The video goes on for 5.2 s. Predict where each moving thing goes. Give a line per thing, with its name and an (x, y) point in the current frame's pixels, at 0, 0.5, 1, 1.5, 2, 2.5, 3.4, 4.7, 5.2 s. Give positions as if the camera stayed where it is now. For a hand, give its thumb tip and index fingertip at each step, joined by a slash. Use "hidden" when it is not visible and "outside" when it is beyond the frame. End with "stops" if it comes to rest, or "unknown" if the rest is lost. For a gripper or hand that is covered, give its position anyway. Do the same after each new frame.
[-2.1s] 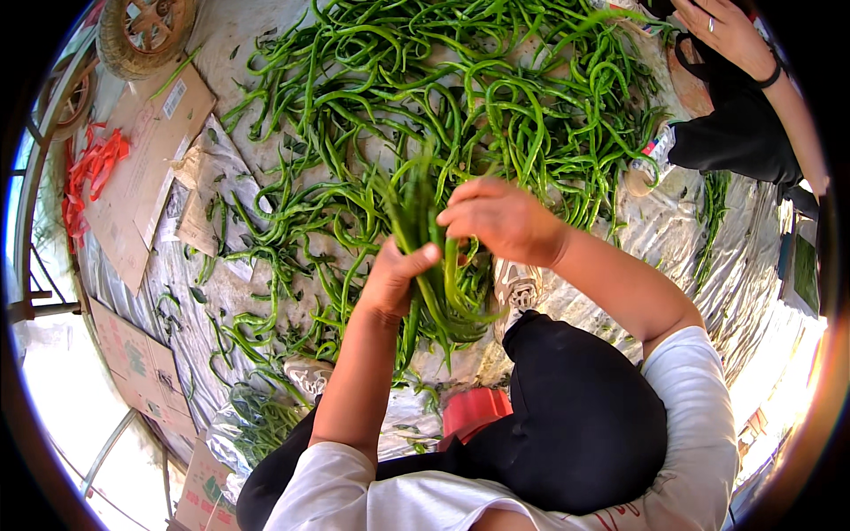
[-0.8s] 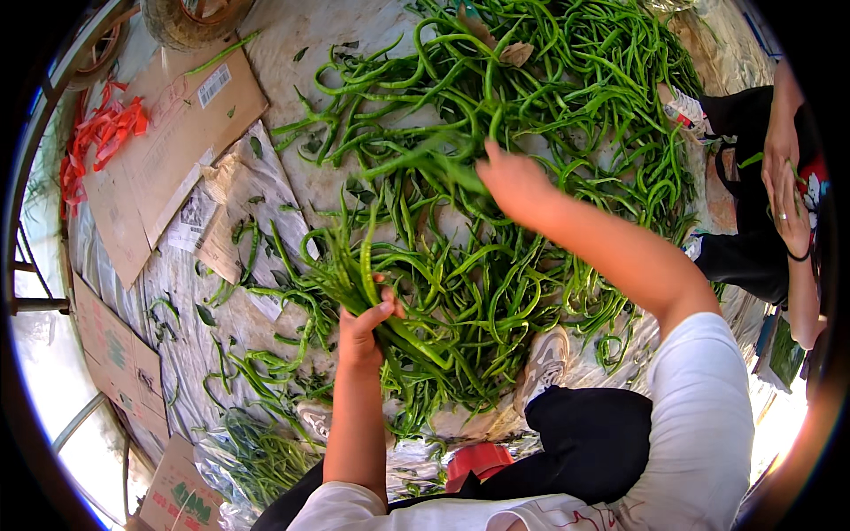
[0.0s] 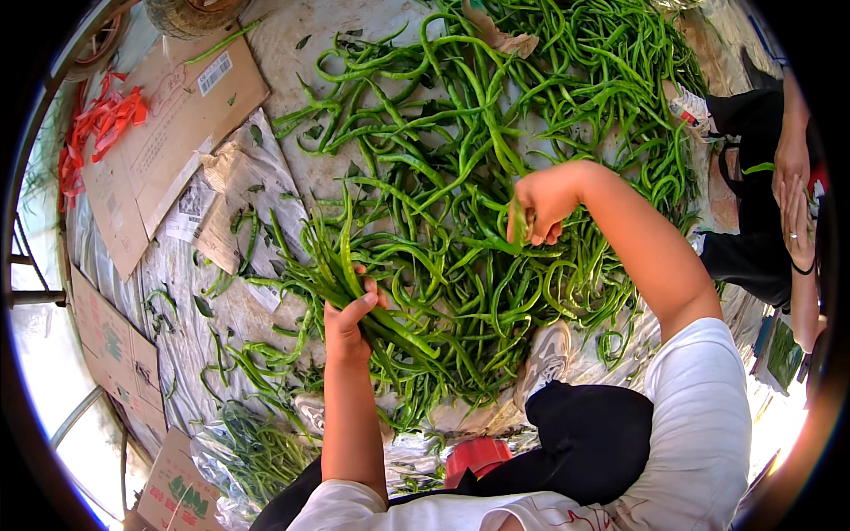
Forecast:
bunch of long green peppers: (356, 295) (361, 297) (373, 302) (371, 293) (422, 308) (509, 333) (446, 312) (383, 293) (373, 301)
curved green pepper: (518, 223) (513, 136) (504, 101) (579, 192) (600, 227) (522, 279) hidden hidden hidden
long thick green pepper: hidden (470, 96) (477, 100) (580, 81) (643, 135) (484, 319) (425, 279) hidden hidden
long wavy green pepper: hidden hidden hidden hidden hidden hidden hidden (567, 166) (465, 170)
left hand: (374, 298)/(361, 270) (384, 298)/(371, 268) (398, 300)/(385, 270) (390, 303)/(375, 271) (442, 318)/(430, 280) (534, 327)/(529, 294) (467, 300)/(439, 262) (380, 286)/(369, 254) (373, 295)/(362, 264)
right hand: (531, 240)/(520, 234) (506, 101)/(504, 109) (486, 107)/(496, 99) (573, 123)/(554, 121) (590, 199)/(580, 170) (538, 304)/(519, 296) (473, 312)/(466, 300) (549, 154)/(545, 158) (478, 166)/(462, 156)

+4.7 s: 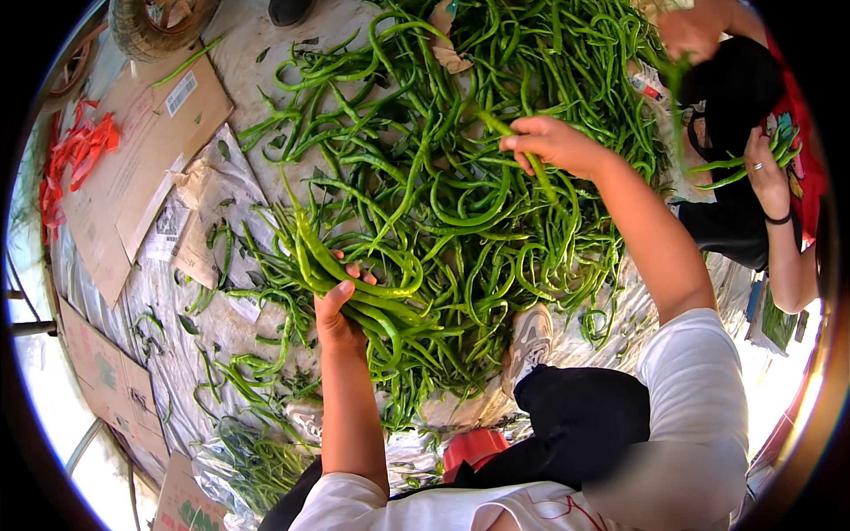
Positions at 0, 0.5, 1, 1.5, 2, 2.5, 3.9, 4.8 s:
bunch of long green peppers: (352, 292) (344, 301) (317, 314) (446, 322) (343, 314) (362, 309) (391, 326) (231, 472)
long wavy green pepper: (523, 149) (425, 165) (481, 201) (421, 290) hidden hidden hidden hidden
left hand: (348, 284)/(336, 255) (342, 295)/(331, 265) (307, 299)/(301, 274) (464, 312)/(452, 273) (330, 310)/(328, 285) (350, 305)/(348, 275) (368, 325)/(372, 289) (197, 493)/(172, 438)
right hand: (503, 138)/(501, 144) (437, 160)/(421, 151) (523, 141)/(510, 130) (455, 309)/(432, 307) (485, 251)/(480, 235) (535, 164)/(524, 153) (562, 135)/(553, 124) (554, 339)/(562, 321)

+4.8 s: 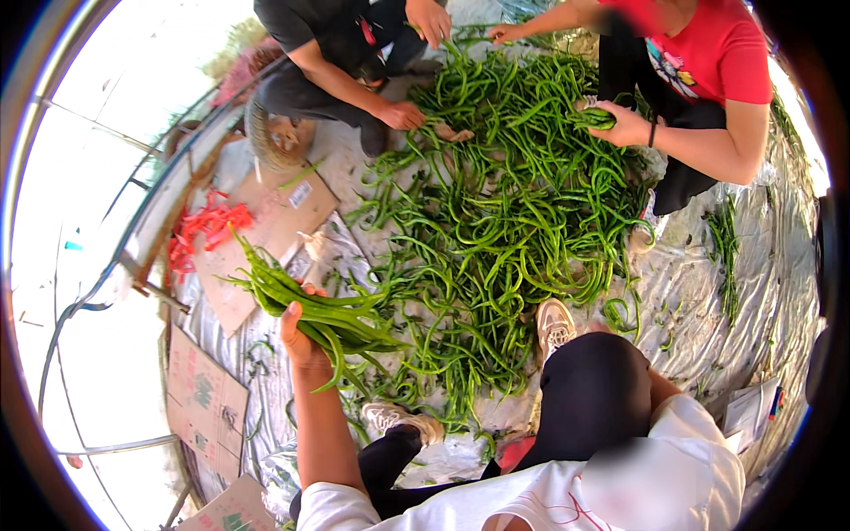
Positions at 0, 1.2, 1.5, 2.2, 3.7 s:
bunch of long green peppers: (316, 311) outside outside hidden (301, 388)
left hand: (293, 307)/(296, 287) outside outside (246, 505)/(216, 478) (244, 372)/(261, 350)
right hand: (584, 337)/(588, 321) (639, 319)/(640, 288) (630, 400)/(632, 384) (656, 368)/(656, 358) (549, 386)/(545, 375)

